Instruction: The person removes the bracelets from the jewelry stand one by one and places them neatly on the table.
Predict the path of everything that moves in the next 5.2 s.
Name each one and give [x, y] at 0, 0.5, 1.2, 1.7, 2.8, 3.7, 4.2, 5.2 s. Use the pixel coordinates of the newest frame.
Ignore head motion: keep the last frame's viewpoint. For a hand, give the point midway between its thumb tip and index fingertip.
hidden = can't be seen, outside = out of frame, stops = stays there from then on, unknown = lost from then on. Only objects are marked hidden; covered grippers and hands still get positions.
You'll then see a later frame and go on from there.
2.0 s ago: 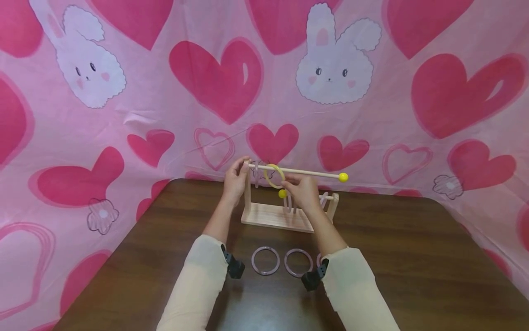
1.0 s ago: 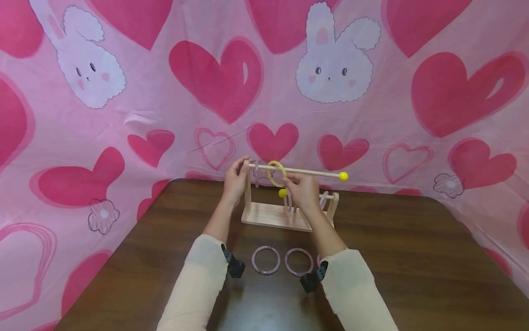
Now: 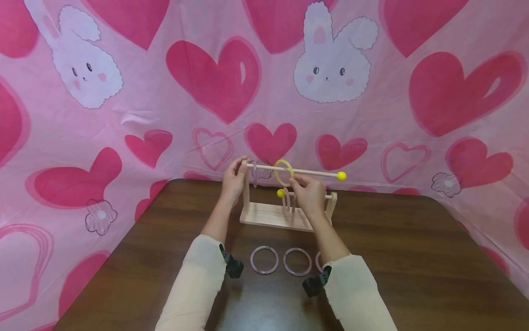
yellow bangle bracelet: [283, 173] [286, 172] [291, 172] [296, 172] [306, 172] [310, 171] [314, 171] [323, 171]
right hand: [291, 177] [293, 177] [300, 177] [304, 178] [313, 179] [317, 178] [322, 178] [331, 179]

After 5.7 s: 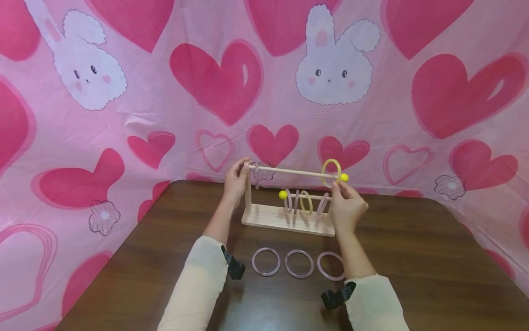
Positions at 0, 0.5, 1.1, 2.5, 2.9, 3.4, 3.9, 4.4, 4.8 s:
yellow bangle bracelet: [331, 174] [338, 173] [343, 175] [345, 182] [348, 186] [348, 189] [348, 193] [349, 200] [354, 209]
right hand: [338, 181] [343, 179] [349, 182] [359, 188] [359, 193] [359, 197] [360, 200] [362, 205] [368, 211]

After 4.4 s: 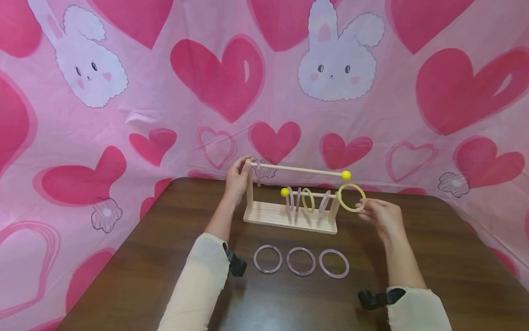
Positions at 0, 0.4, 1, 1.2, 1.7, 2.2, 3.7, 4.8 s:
yellow bangle bracelet: [351, 198] [357, 206] [366, 220] [368, 227] [372, 240] [371, 252] [368, 269] [369, 269]
right hand: [364, 202] [371, 209] [379, 222] [383, 228] [387, 241] [385, 251] [381, 266] [383, 267]

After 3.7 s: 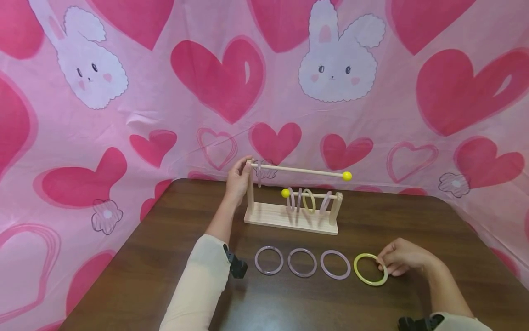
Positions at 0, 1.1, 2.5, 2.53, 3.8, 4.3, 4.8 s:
right hand: [382, 267] [384, 268] [388, 196] [389, 195] [338, 175] [327, 176] [320, 175]

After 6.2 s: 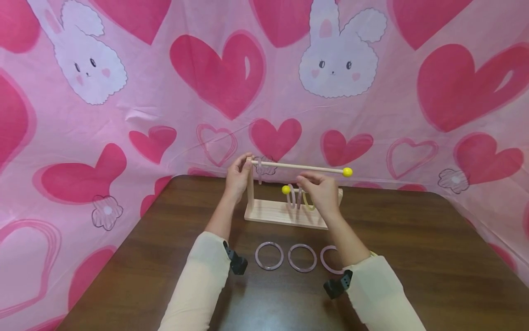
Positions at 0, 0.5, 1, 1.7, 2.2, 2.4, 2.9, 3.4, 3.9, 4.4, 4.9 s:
right hand: [299, 176] [294, 178] [289, 178] [277, 178] [265, 176] [262, 176] [256, 177] [251, 176] [249, 177] [254, 177] [257, 176]

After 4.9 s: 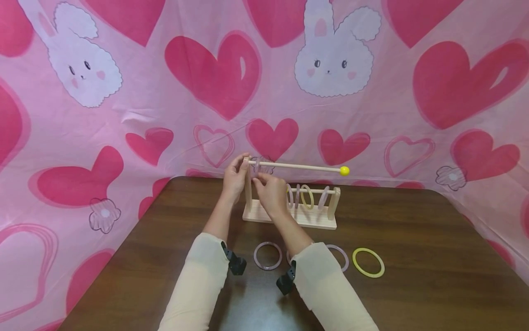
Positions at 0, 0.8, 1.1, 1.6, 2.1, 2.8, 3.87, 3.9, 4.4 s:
translucent pink bangle bracelet: [258, 169] [262, 167] [263, 166] [266, 165] [271, 165] [282, 165] [297, 170] [297, 170] [304, 171]
right hand: [254, 176] [259, 174] [260, 173] [262, 173] [267, 172] [278, 171] [293, 171] [294, 171] [301, 172]

